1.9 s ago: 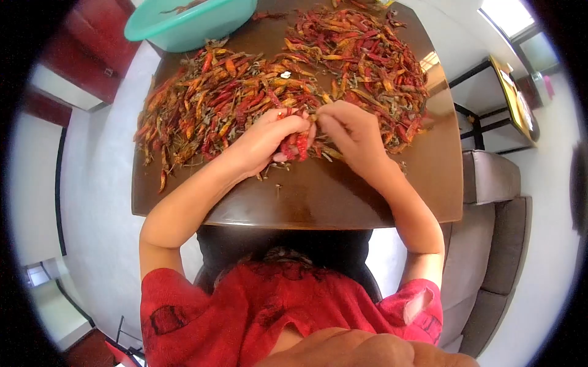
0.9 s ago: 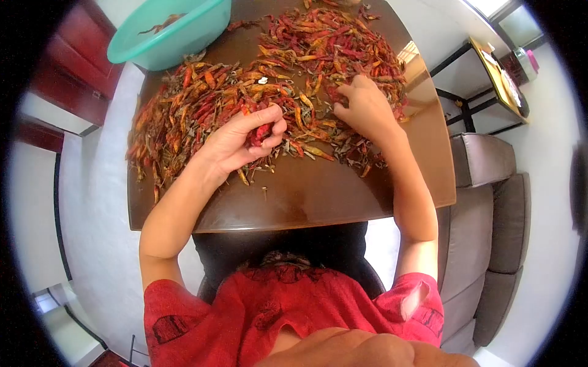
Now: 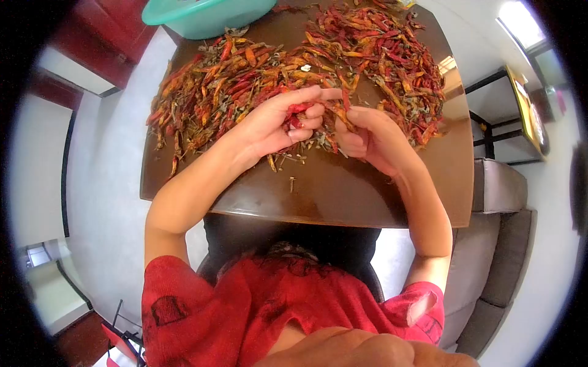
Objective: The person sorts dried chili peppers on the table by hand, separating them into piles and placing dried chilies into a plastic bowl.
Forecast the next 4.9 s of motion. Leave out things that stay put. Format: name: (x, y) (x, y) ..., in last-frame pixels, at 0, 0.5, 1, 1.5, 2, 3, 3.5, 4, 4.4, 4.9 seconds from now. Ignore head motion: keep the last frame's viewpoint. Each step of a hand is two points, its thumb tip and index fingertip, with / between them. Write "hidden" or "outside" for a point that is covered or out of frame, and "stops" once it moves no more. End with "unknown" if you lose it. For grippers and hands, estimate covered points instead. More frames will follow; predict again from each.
handful of red dried chilies: (296, 115) (290, 109) (317, 131) (313, 112) (312, 117) (300, 104) (297, 104) (290, 93) (318, 113) (324, 121)
thin reddish dried chili: (345, 101) (322, 91) hidden hidden hidden hidden hidden hidden hidden hidden
orange-brown dried chili: hidden hidden hidden (368, 104) (343, 118) (332, 99) (330, 101) (323, 92) hidden hidden
left hand: (316, 86)/(338, 96) (308, 84)/(318, 98) (336, 112)/(337, 134) (336, 106)/(330, 111) (335, 109)/(336, 108) (325, 94)/(324, 89) (325, 96)/(324, 97) (314, 82)/(319, 89) (338, 120)/(333, 114) (343, 136)/(339, 135)
right hand: (349, 112)/(342, 131) (361, 124)/(346, 133) (343, 121)/(346, 124) (365, 96)/(369, 109) (347, 118)/(339, 113) (342, 116)/(339, 118) (343, 117)/(340, 123) (347, 116)/(349, 114) (346, 119)/(349, 115) (351, 121)/(353, 118)

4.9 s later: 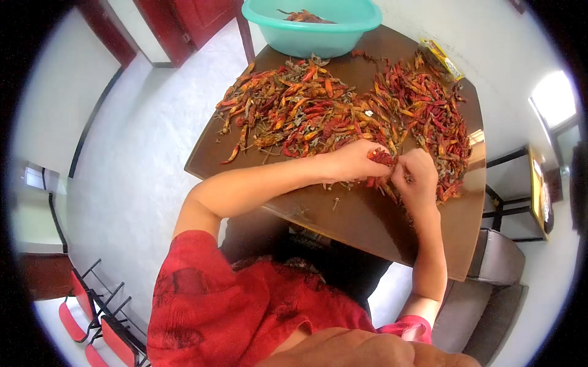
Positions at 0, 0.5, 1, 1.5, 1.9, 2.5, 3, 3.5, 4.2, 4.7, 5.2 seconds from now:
teal plastic bowl: (311, 22) (311, 22) (311, 22) (319, 12) (332, 9) (343, 15) (341, 29) stops
handful of red dried chilies: (380, 160) (332, 15) hidden hidden hidden hidden hidden hidden hidden hidden hidden
bright orange dried chili: hidden hidden hidden hidden hidden hidden hidden hidden (430, 153) (431, 148) (387, 120)
left hand: (392, 174)/(388, 173) (348, 15)/(347, 17) outside (340, 49)/(345, 37) (330, 69)/(339, 61) (324, 58)/(337, 48) (392, 87)/(407, 75) (425, 113)/(416, 90) (388, 191)/(401, 180) (389, 169)/(395, 160) (386, 129)/(390, 130)
right hand: (399, 165)/(402, 163) (457, 147)/(457, 141) (480, 153)/(478, 147) (470, 150)/(468, 144) (466, 150)/(464, 145) (464, 150)/(462, 146) (477, 156)/(475, 150) (459, 160)/(470, 158) (467, 148)/(469, 145) (431, 156)/(436, 152) (387, 136)/(389, 129)

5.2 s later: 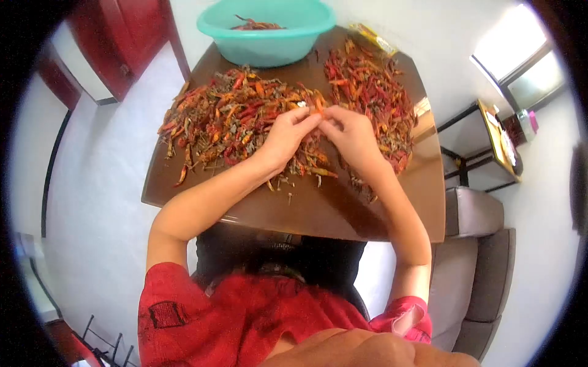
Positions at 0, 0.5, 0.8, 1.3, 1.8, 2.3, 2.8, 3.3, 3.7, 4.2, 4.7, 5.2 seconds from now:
bright orange dried chili: (320, 107) (317, 108) (318, 112) (323, 121) (329, 134) (330, 125) (321, 124) (311, 122) (313, 123) (320, 124) (307, 118) (305, 117)
short red dried chili: hidden hidden hidden hidden hidden hidden hidden hidden hidden hidden (358, 121) (322, 123)
left hand: (319, 116)/(325, 116) (305, 101)/(313, 99) (300, 98)/(316, 103) (320, 131)/(330, 112) (323, 137)/(322, 133) (326, 125)/(322, 129) (324, 130)/(324, 134) (311, 108)/(318, 122) (316, 119)/(317, 126) (327, 132)/(325, 140) (321, 125)/(314, 126) (322, 122)/(323, 118)
right hand: (323, 122)/(323, 115) (325, 125)/(320, 129) (320, 131)/(323, 129) (334, 121)/(331, 132) (341, 115)/(333, 133) (344, 113)/(345, 130) (327, 122)/(335, 134) (362, 108)/(360, 124) (319, 133)/(317, 142) (362, 118)/(367, 126) (360, 128)/(367, 131) (327, 137)/(336, 142)

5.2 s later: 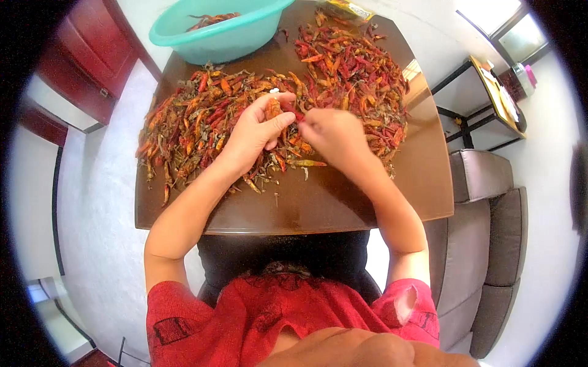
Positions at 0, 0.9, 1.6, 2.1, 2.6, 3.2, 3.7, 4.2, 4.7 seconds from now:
bright orange dried chili: (272, 109) (223, 88) (243, 94) (265, 103) (244, 93) hidden hidden hidden hidden
short red dried chili: (293, 111) (250, 90) (260, 110) hidden hidden hidden hidden hidden hidden
long dark red dried chili: hidden hidden (332, 98) (289, 112) (258, 89) (233, 96) (247, 104) (260, 111) (237, 98)
curved red dried chili: hidden hidden hidden hidden hidden hidden (326, 129) (286, 109) (276, 104)
left hand: (291, 111)/(294, 105) (234, 78)/(240, 88) (250, 88)/(258, 92) (277, 104)/(288, 106) (258, 89)/(268, 89) (243, 78)/(236, 112) (255, 86)/(253, 111) (288, 113)/(295, 106) (266, 94)/(280, 91)
right hand: (303, 125)/(314, 128) (272, 179)/(283, 176) (327, 117)/(340, 119) (294, 136)/(298, 131) (291, 137)/(294, 135) (329, 104)/(334, 97) (343, 91)/(344, 89) (300, 114)/(296, 126) (298, 123)/(289, 135)

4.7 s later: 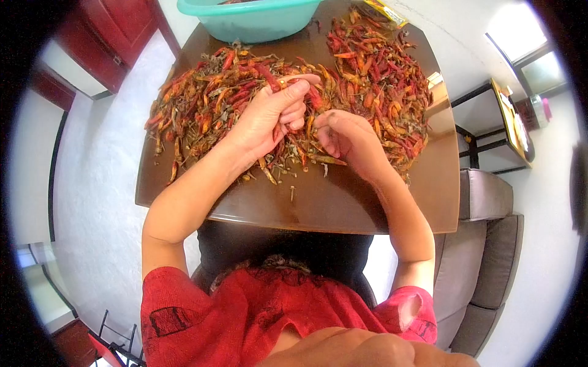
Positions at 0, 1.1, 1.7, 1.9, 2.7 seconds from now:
long dark red dried chili: (271, 81) (308, 116) (227, 55) (205, 52) (279, 91)
curved red dried chili: (312, 95) (321, 158) (251, 72) (232, 66) (308, 127)
small dark red dried chili: hidden hidden hidden (373, 86) (319, 112)
left hand: (304, 82)/(317, 82) (324, 119)/(313, 150) (241, 43)/(250, 52) (219, 37)/(230, 41) (316, 103)/(318, 101)
right hand: (331, 118)/(319, 128) (347, 112)/(336, 116) (362, 121)/(358, 111) (372, 95)/(371, 83) (327, 120)/(325, 131)

